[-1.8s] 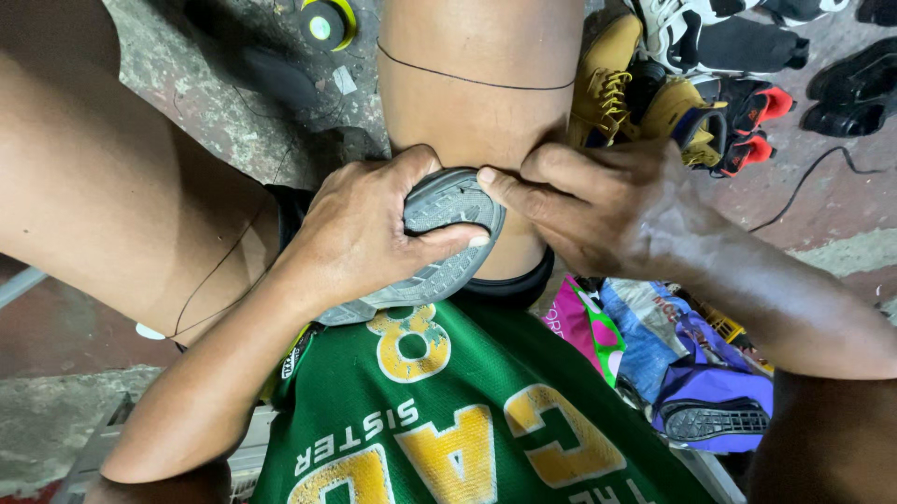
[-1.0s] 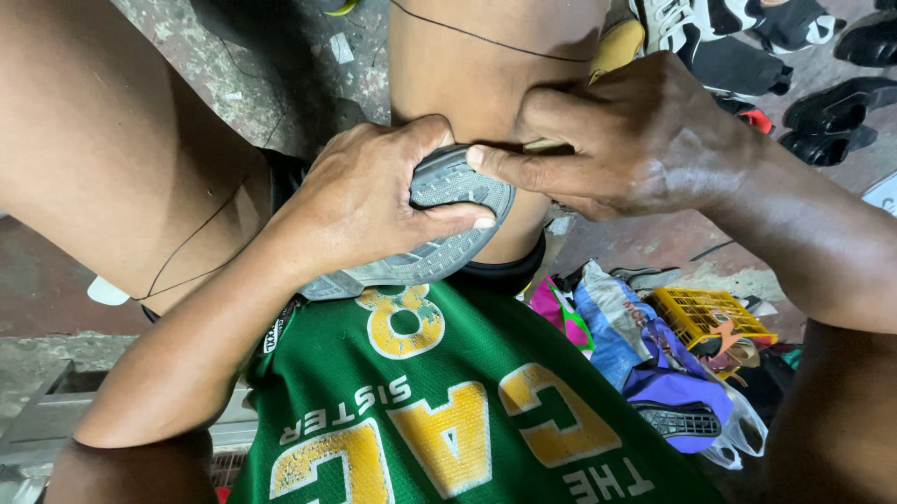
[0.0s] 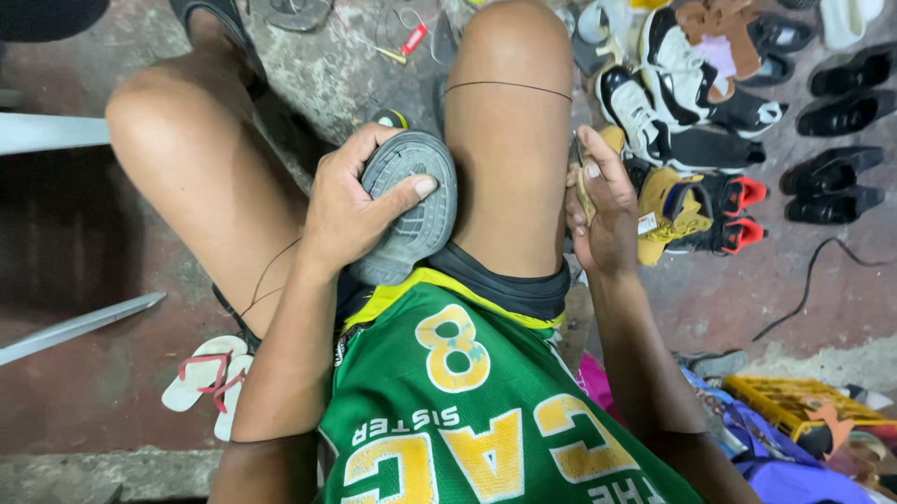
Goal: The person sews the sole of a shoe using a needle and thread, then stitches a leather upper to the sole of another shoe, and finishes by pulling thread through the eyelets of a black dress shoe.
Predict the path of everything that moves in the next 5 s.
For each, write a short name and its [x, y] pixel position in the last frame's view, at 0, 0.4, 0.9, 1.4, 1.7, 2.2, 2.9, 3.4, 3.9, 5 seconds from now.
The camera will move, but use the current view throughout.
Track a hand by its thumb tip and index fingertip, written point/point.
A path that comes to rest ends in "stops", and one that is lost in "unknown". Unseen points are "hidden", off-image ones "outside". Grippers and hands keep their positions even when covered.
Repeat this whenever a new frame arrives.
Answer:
black leather dress shoe with gray sole: [406, 207] [393, 168] [376, 192] [344, 140] [365, 113] [381, 97] [373, 59] [357, 129] [350, 232] [346, 242]
awl with pale wooden handle: [584, 193] [600, 194] [567, 192] [527, 153] [525, 88] [532, 50] [532, 50] hidden hidden hidden
wooden-handled stitching needle: [390, 55] [390, 55] [390, 55] [390, 55] [390, 55] [390, 55] [482, 63] [631, 76] [431, 222] [412, 263]
left hand: [430, 184]/[412, 153] [413, 173]/[379, 134] [363, 159]/[340, 133] [363, 127]/[341, 107] [371, 116]/[347, 93] [390, 99]/[362, 80] [366, 52]/[333, 26] [280, 89]/[328, 78] [225, 162]/[331, 133] [237, 160]/[337, 177]
right hand: [594, 172]/[585, 135] [619, 167]/[596, 158] [571, 171]/[560, 145] [526, 138]/[525, 126] [517, 82]/[518, 77] [443, 74]/[443, 64] [428, 87]/[426, 75] [648, 30]/[640, 47] [419, 228]/[416, 206] [376, 253]/[341, 227]

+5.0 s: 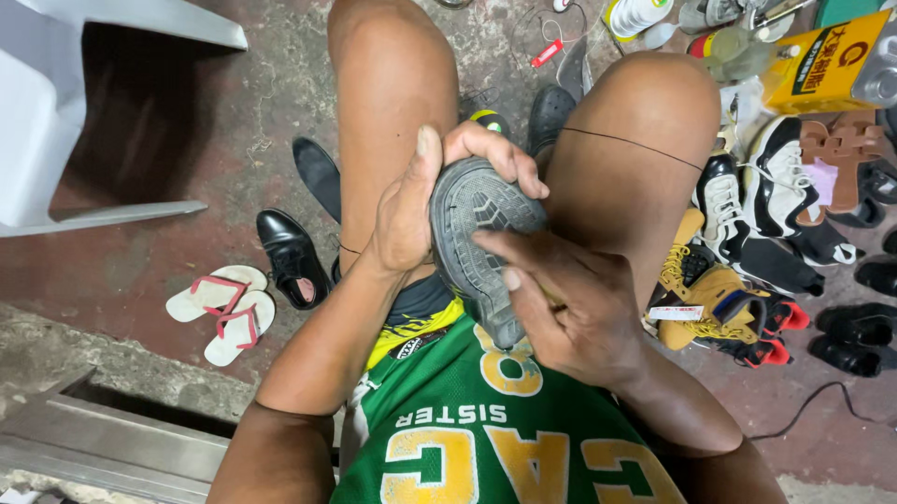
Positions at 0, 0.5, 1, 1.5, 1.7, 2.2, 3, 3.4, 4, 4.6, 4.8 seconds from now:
black leather dress shoe with gray sole: [484, 245] [493, 251] [556, 259] [580, 269] [592, 273] [613, 277] [644, 275] [669, 267] [696, 236] [683, 232] [665, 243]
wooden-handled stitching needle: [547, 291] [551, 295] [577, 264] [599, 245] [630, 250] [650, 263] [665, 256] [675, 255] [693, 258] [682, 235] [681, 232]
left hand: [416, 126]/[500, 180] [430, 139]/[514, 191] [534, 155]/[568, 197] [592, 165]/[595, 188] [601, 249]/[636, 165] [614, 276]/[672, 169] [623, 269]/[674, 169] [632, 261]/[678, 170] [649, 257]/[679, 168] [644, 252]/[673, 160] [640, 252]/[669, 161]
right hand: [510, 267]/[492, 231] [522, 269]/[495, 237] [594, 279]/[560, 241] [625, 268]/[595, 234] [660, 272]/[629, 241] [654, 275]/[646, 249] [678, 275]/[659, 240] [685, 285]/[666, 239] [693, 287]/[668, 251] [687, 270]/[672, 239] [685, 261]/[674, 245]

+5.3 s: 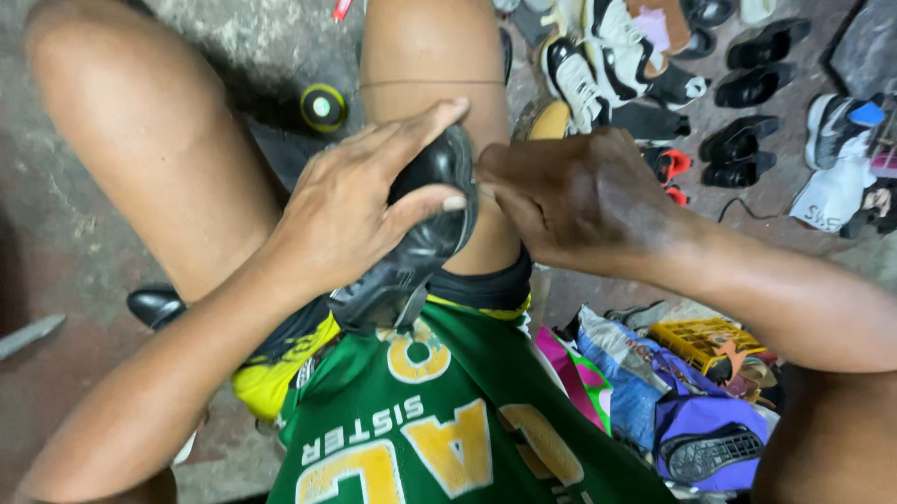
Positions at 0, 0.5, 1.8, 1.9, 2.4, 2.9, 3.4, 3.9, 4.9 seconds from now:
black leather dress shoe with gray sole: [418, 235] [459, 218] [483, 279] [487, 278] [519, 271] stops
wooden-handled stitching needle: [484, 175] [577, 177] hidden hidden hidden hidden hidden hidden hidden
length of black thread: [217, 286] [217, 286] [217, 286] [217, 286] [252, 243] [256, 251] [253, 252] [309, 200] [486, 67]
left hand: [456, 201]/[454, 100] [256, 275]/[236, 216] [361, 263]/[347, 227] [213, 220]/[203, 209] [222, 275]/[209, 262] [232, 279]/[205, 278] [207, 275]/[190, 274] [273, 177]/[248, 179] [16, 71]/[8, 66]
right hand: [497, 190]/[501, 183] [557, 177]/[546, 166] [471, 301]/[462, 220] [485, 294]/[478, 211] [490, 228]/[478, 162] [466, 212]/[438, 145] [463, 206]/[438, 147] [350, 202]/[345, 201] [550, 35]/[555, 39]

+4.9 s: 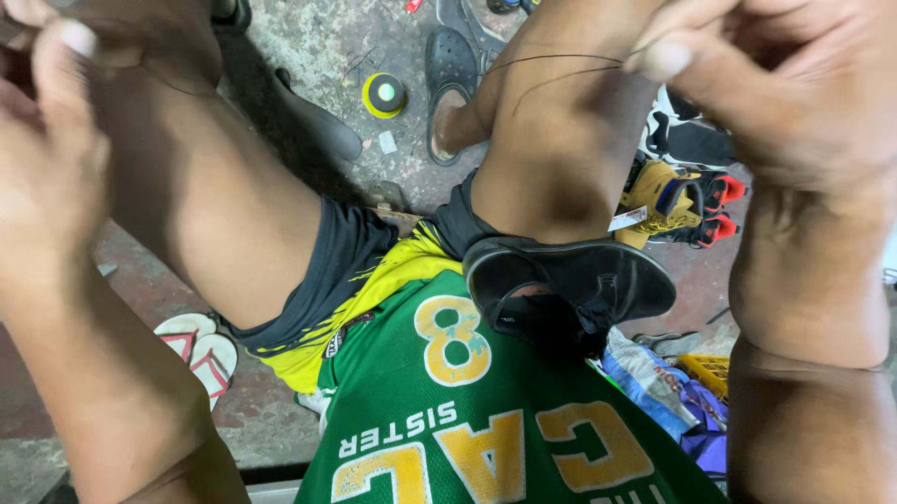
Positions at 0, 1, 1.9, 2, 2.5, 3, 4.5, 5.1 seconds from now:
black leather dress shoe with gray sole: [568, 291] [568, 291] [521, 235] [496, 230] [482, 234] [484, 203] [436, 208] [431, 209]
wooden-handled stitching needle: hidden hidden hidden hidden hidden hidden [591, 217] [580, 201]
length of black thread: [561, 77] [461, 205] hidden hidden hidden hidden hidden hidden
left hand: [89, 49]/[81, 41] [432, 229]/[434, 225] [460, 303]/[470, 276] [453, 300]/[453, 290] [459, 269]/[479, 241] [458, 270]/[467, 244] [411, 249]/[438, 218] [427, 244]/[451, 211]
right hand: [654, 60]/[658, 65] [484, 181]/[490, 179] [517, 302]/[542, 306] [481, 302]/[506, 292] [565, 272]/[579, 247] [458, 287]/[487, 260] [613, 233]/[592, 209] [577, 204]/[569, 192]

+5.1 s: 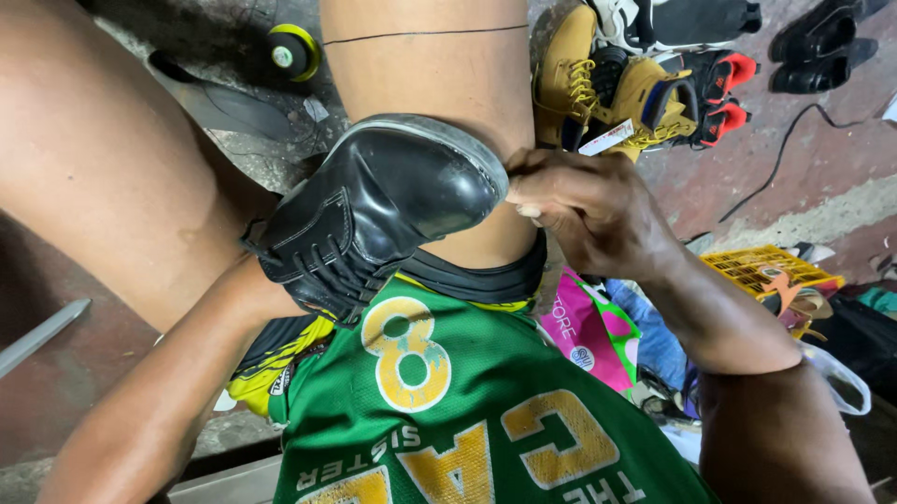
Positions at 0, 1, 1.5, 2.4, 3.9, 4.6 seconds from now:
black leather dress shoe with gray sole: [376, 210] [374, 211] [371, 197] [384, 201] [351, 182] [359, 181]
wooden-handled stitching needle: [524, 196] [526, 192] [518, 183] [555, 184] hidden [549, 214]
left hand: [375, 257]/[395, 212] [368, 267]/[389, 225] [363, 265]/[389, 241] [347, 252]/[366, 202] [280, 224]/[302, 131] [286, 239]/[308, 135]
right hand: [523, 198]/[507, 190] [531, 192]/[523, 188] [527, 185]/[517, 185] [546, 183]/[537, 184] [464, 217]/[487, 180] [493, 224]/[523, 192]

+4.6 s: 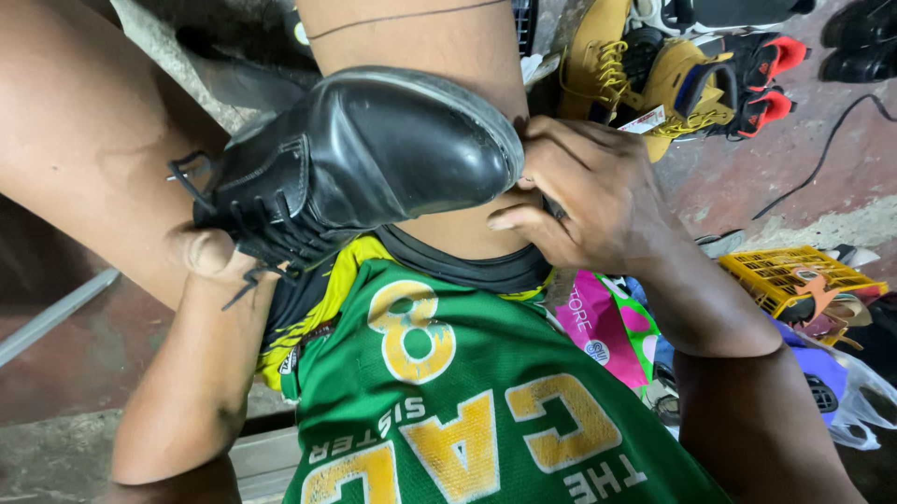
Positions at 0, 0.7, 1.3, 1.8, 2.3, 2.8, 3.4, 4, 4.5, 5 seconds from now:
black leather dress shoe with gray sole: [353, 165] [354, 154] [355, 151] [347, 158] [348, 154] [334, 158] [344, 152] [335, 156] [349, 152] [388, 145]
wooden-handled stitching needle: [547, 200] hidden hidden [552, 197] [523, 185] [530, 183] [539, 179] [533, 174] [545, 169] [555, 165]
left hand: [278, 223]/[303, 119] [287, 238]/[315, 117] [261, 248]/[271, 121] [276, 245]/[294, 125] [317, 248]/[346, 161] [303, 239]/[333, 137] [251, 220]/[288, 126] [244, 223]/[280, 133] [249, 250]/[285, 189] [116, 315]/[115, 307]
right hand: [488, 210]/[519, 177] [492, 173]/[506, 159] [487, 172]/[488, 150] [516, 188]/[519, 179] [513, 178]/[516, 177] [495, 189]/[496, 199] [512, 165]/[511, 162] [499, 158]/[495, 158] [527, 155]/[519, 156] [524, 158]/[539, 156]

